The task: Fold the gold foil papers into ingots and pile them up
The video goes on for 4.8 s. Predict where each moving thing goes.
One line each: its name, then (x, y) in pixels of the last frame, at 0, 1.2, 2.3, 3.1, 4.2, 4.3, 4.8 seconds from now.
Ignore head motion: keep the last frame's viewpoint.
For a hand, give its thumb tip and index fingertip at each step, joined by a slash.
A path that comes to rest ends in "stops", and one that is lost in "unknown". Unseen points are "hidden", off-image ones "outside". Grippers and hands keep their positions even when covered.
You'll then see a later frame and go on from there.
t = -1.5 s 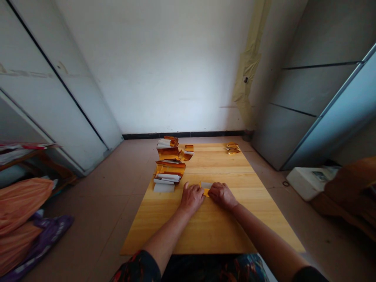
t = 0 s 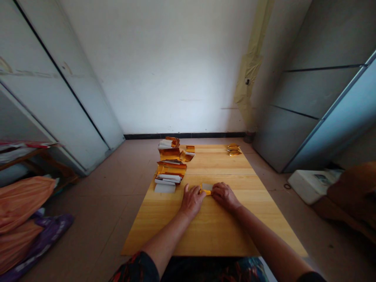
gold foil paper: (207, 190) (204, 189) (204, 190) (206, 190) (205, 196) stops
right hand: (212, 194)/(211, 195) (210, 191)/(212, 191) (208, 190)/(211, 189) (213, 191)/(211, 187) (206, 206)/(204, 209) (207, 207)/(204, 208) (207, 204)/(206, 204)

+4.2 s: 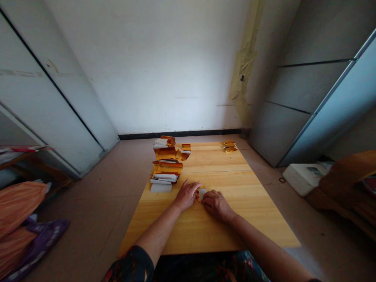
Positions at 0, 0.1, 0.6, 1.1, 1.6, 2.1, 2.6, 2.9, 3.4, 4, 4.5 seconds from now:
left hand: (195, 192)/(203, 188) (195, 192)/(203, 186) (196, 194)/(201, 192) (197, 199)/(202, 189) (197, 200)/(199, 197) (198, 199)/(201, 192) (198, 199)/(201, 193) (198, 199)/(199, 196) (199, 197)/(200, 193) (196, 196)/(199, 193) (194, 193)/(200, 192)
right hand: (204, 204)/(202, 206) (204, 204)/(202, 206) (205, 202)/(203, 201) (202, 199)/(200, 203) (203, 198)/(201, 200) (201, 195)/(202, 196) (203, 195)/(203, 195) (207, 194)/(205, 194) (210, 192)/(206, 193) (202, 199)/(201, 201) (208, 193)/(210, 197)

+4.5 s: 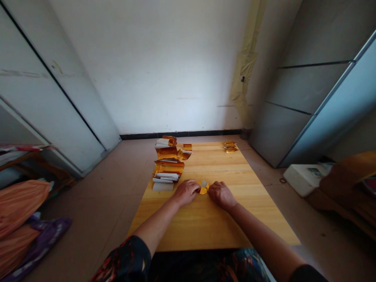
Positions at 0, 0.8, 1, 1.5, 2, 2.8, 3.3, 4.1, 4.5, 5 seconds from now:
left hand: (196, 192)/(201, 191) (198, 191)/(202, 189) (199, 191)/(203, 188) (199, 187)/(202, 183) (195, 185)/(201, 178) (197, 182)/(199, 179) (199, 183)/(203, 184) (197, 186)/(202, 183) (196, 186)/(202, 183) (194, 187)/(201, 182)
right hand: (210, 192)/(211, 196) (206, 192)/(208, 193) (205, 195)/(208, 193) (209, 189)/(208, 191) (211, 184)/(209, 185) (211, 182)/(211, 184) (211, 184)/(211, 185) (216, 179)/(210, 177) (206, 183)/(205, 184) (200, 185)/(205, 181)

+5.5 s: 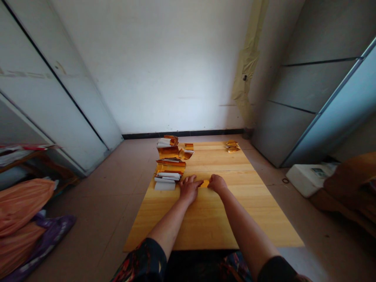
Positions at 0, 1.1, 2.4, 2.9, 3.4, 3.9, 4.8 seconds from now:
left hand: (196, 185)/(203, 181) (197, 185)/(204, 181) (195, 188)/(199, 188) (193, 192)/(198, 188) (195, 192)/(198, 188) (196, 190)/(199, 184) (198, 189)/(200, 186)
right hand: (210, 186)/(209, 182) (212, 185)/(212, 180) (204, 184)/(201, 181) (200, 185)/(201, 181) (204, 181)/(202, 182) (204, 186)/(203, 187) (204, 187)/(203, 187)

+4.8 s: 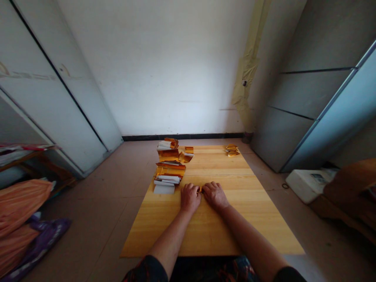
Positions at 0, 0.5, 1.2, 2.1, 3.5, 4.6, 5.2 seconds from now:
gold foil paper: (200, 190) (203, 190) (202, 191) (204, 190) (203, 190) (228, 170) (235, 157)
right hand: (204, 191)/(203, 191) (208, 190)/(208, 193) (207, 190)/(207, 192) (211, 190)/(209, 187) (208, 189)/(208, 193) (236, 171)/(233, 172) (241, 160)/(239, 161)

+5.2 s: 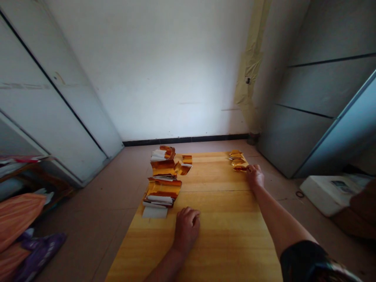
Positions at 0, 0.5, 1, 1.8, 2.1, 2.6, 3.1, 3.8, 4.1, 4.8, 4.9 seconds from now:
white-backed gold foil sheet: hidden hidden hidden hidden hidden hidden (165, 190) (176, 191) (180, 180) (197, 203) (197, 199)
left hand: (195, 217)/(201, 217) (196, 220)/(201, 219) (196, 219)/(201, 220) (196, 220)/(201, 220) (196, 220)/(201, 220) (196, 220)/(201, 219) (175, 196)/(178, 191) (171, 197)/(174, 196) (173, 188)/(175, 186) (192, 200)/(194, 197) (192, 198)/(194, 195)
right hand: (248, 168)/(245, 170) (246, 166)/(244, 166) (247, 168)/(245, 168) (247, 166)/(245, 166) (246, 165)/(245, 166) (246, 170)/(243, 169) (206, 210)/(203, 213) (207, 208)/(203, 212) (207, 209)/(204, 213) (215, 199)/(208, 205) (214, 201)/(207, 203)

